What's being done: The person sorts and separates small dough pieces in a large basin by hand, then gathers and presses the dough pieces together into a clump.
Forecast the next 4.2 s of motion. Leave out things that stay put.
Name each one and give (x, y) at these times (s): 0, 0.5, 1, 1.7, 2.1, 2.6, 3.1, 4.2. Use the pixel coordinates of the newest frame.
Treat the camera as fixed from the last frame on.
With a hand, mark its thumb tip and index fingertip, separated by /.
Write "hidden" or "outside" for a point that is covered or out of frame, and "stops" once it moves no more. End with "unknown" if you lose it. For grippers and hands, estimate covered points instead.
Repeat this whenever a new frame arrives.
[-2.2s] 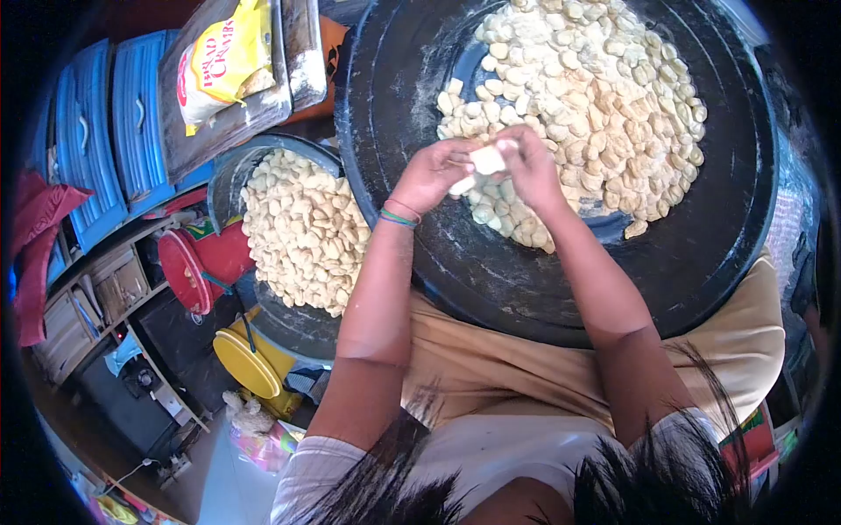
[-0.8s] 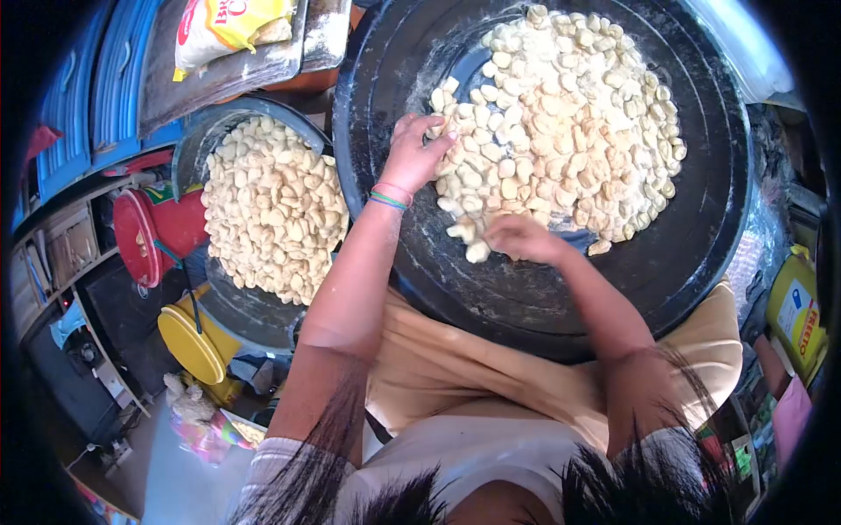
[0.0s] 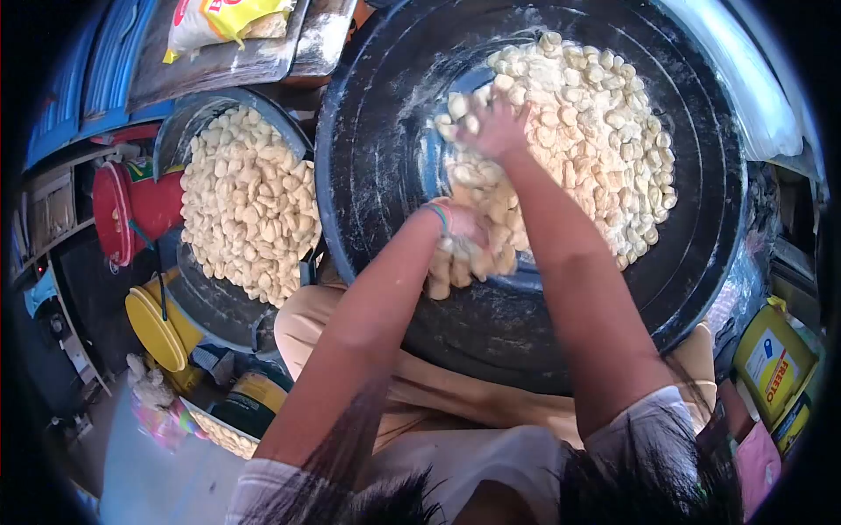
large handful of dough pieces: hidden (504, 264) (496, 263) (491, 270) (478, 264) (191, 273) hidden hidden
left hand: (484, 239)/(475, 235) (497, 240)/(488, 202) (492, 240)/(478, 212) (461, 298)/(474, 232) (456, 283)/(470, 231) (186, 282)/(163, 255) (453, 173)/(458, 152) (451, 336)/(451, 292)
right hand: (456, 127)/(477, 93) (546, 250)/(546, 255) (537, 241)/(516, 252) (499, 251)/(488, 246) (493, 246)/(473, 233) (187, 303)/(193, 273) (489, 168)/(497, 148) (557, 333)/(557, 307)

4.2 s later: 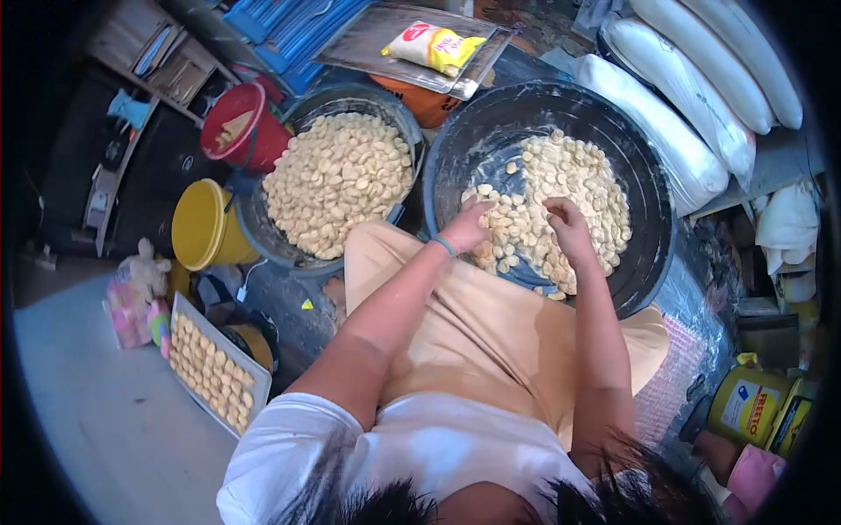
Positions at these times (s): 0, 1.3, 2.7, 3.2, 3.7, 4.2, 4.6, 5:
handful of dough pieces: hidden hidden (517, 218) (516, 195) (517, 193) (516, 193) (507, 191) (500, 189)
left hand: (487, 231)/(493, 204) (508, 203)/(504, 195) (510, 210)/(520, 219) (512, 184)/(518, 185) (519, 188)/(519, 191) (510, 180)/(512, 181) (502, 176)/(509, 177) (494, 168)/(500, 171)
right hand: (548, 218)/(547, 202) (602, 225)/(621, 203) (514, 224)/(528, 206) (525, 187)/(521, 177) (518, 189)/(524, 168) (528, 179)/(526, 183) (521, 172)/(522, 162) (531, 173)/(534, 170)

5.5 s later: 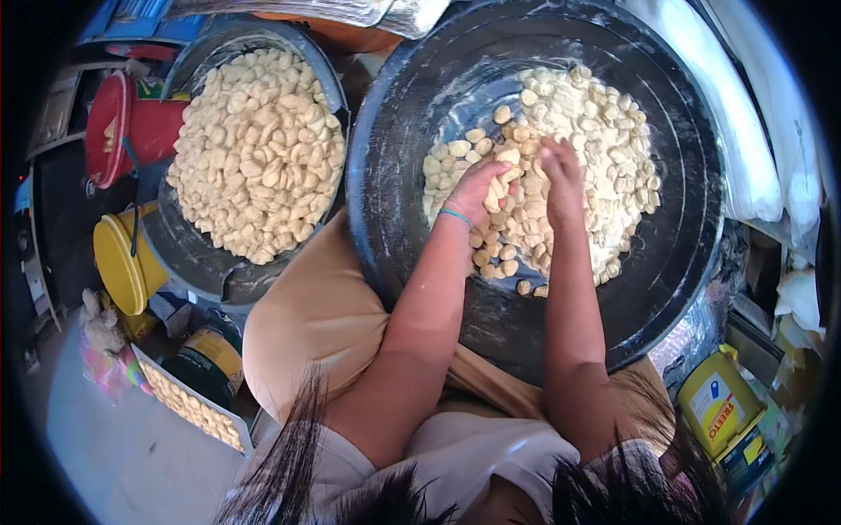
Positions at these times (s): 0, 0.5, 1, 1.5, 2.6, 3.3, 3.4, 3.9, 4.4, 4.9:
stuck-together dough pieces: hidden hidden hidden hidden hidden (492, 179) (494, 175) (489, 163) (505, 152) hidden
left hand: (510, 168)/(514, 161) (499, 153)/(512, 155) (501, 185)/(507, 151) (493, 157)/(496, 149) (477, 212)/(482, 212) (483, 176)/(482, 173) (487, 167)/(490, 164) (484, 152)/(482, 145) (496, 156)/(495, 150) (446, 141)/(444, 135)
right hand: (546, 151)/(550, 142) (523, 177)/(518, 158) (526, 178)/(525, 162) (557, 179)/(556, 158) (518, 135)/(539, 109) (485, 186)/(495, 171) (485, 180)/(496, 165) (509, 154)/(507, 151) (533, 134)/(525, 132) (456, 151)/(473, 123)

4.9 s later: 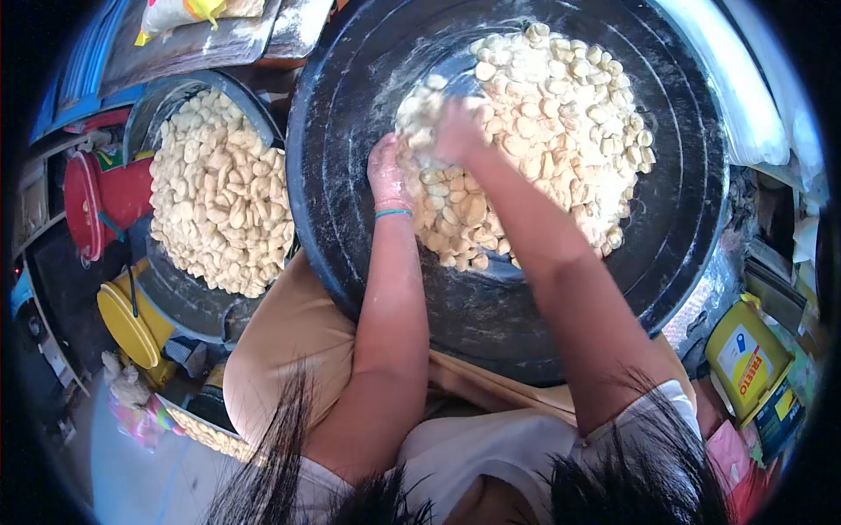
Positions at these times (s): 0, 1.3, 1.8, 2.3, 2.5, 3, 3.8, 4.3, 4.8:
left hand: (398, 141)/(396, 134) (408, 151)/(404, 146) (409, 148)/(406, 142) (427, 173)/(425, 154) (441, 152)/(442, 125) (408, 145)/(406, 131) (413, 167)/(410, 150) (465, 180)/(456, 172) (501, 174)/(499, 169)
right hand: (413, 148)/(428, 113) (450, 279)/(430, 257) (436, 204)/(429, 164) (449, 162)/(455, 146) (447, 151)/(445, 147) (428, 106)/(433, 73) (431, 188)/(419, 170) (456, 241)/(463, 204) (543, 224)/(576, 222)

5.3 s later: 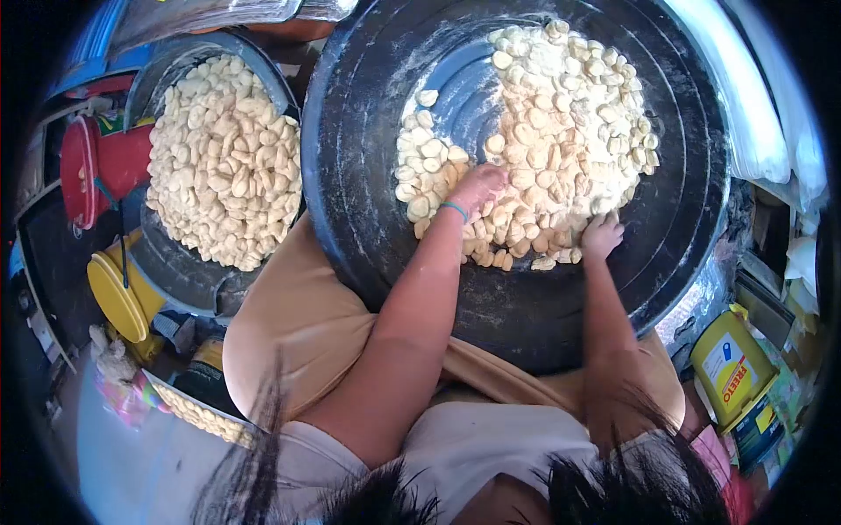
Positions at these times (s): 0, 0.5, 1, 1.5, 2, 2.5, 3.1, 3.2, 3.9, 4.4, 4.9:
clump of dough pieces: hidden hidden hidden (560, 247) (499, 196) (472, 166) (466, 167) (466, 166) (477, 143) (469, 137) (467, 137)
left hand: (508, 175)/(506, 175) (508, 175)/(508, 172) (505, 170)/(501, 175) (503, 175)/(502, 173) (494, 142)/(507, 153) (466, 123)/(486, 132) (477, 137)/(483, 133) (472, 132)/(483, 131) (477, 145)/(471, 118) (467, 127)/(458, 116) (472, 141)/(471, 120)
right hand: (600, 214)/(613, 213) (609, 210)/(624, 217) (590, 219)/(610, 227) (583, 219)/(562, 224) (510, 171)/(517, 160) (477, 143)/(483, 116) (541, 106)/(536, 100) (511, 120)/(514, 107) (510, 128)/(515, 122) (493, 129)/(490, 124) (474, 138)/(474, 120)

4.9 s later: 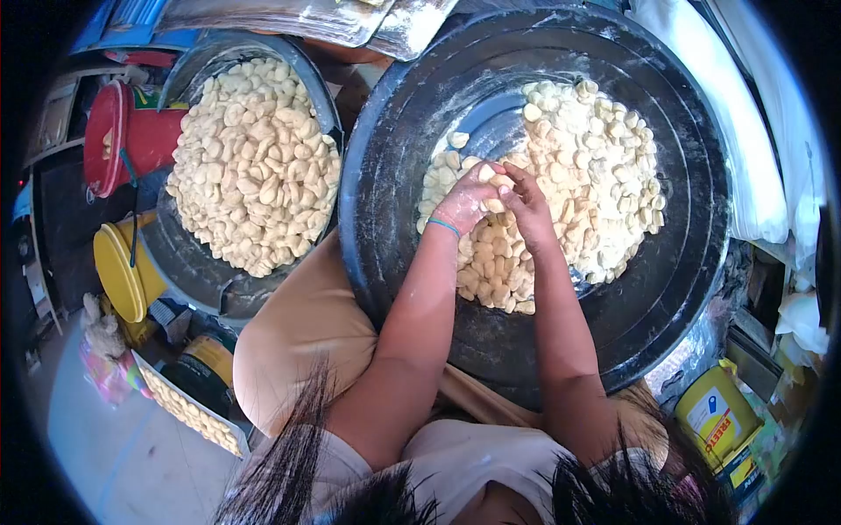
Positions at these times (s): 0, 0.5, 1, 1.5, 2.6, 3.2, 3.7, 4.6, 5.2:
left hand: (498, 189)/(499, 169) (496, 168)/(499, 169) (486, 185)/(492, 159) (482, 158)/(480, 154) (473, 159)/(472, 161) (494, 160)/(499, 168) (495, 166)/(496, 170) (518, 219)/(514, 209) (518, 215)/(520, 206)
right hand: (501, 188)/(503, 170) (513, 180)/(511, 172) (496, 192)/(500, 169) (473, 228)/(487, 202) (511, 173)/(509, 160) (516, 174)/(528, 150) (516, 164)/(514, 152) (513, 265)/(533, 259) (551, 233)/(561, 218)

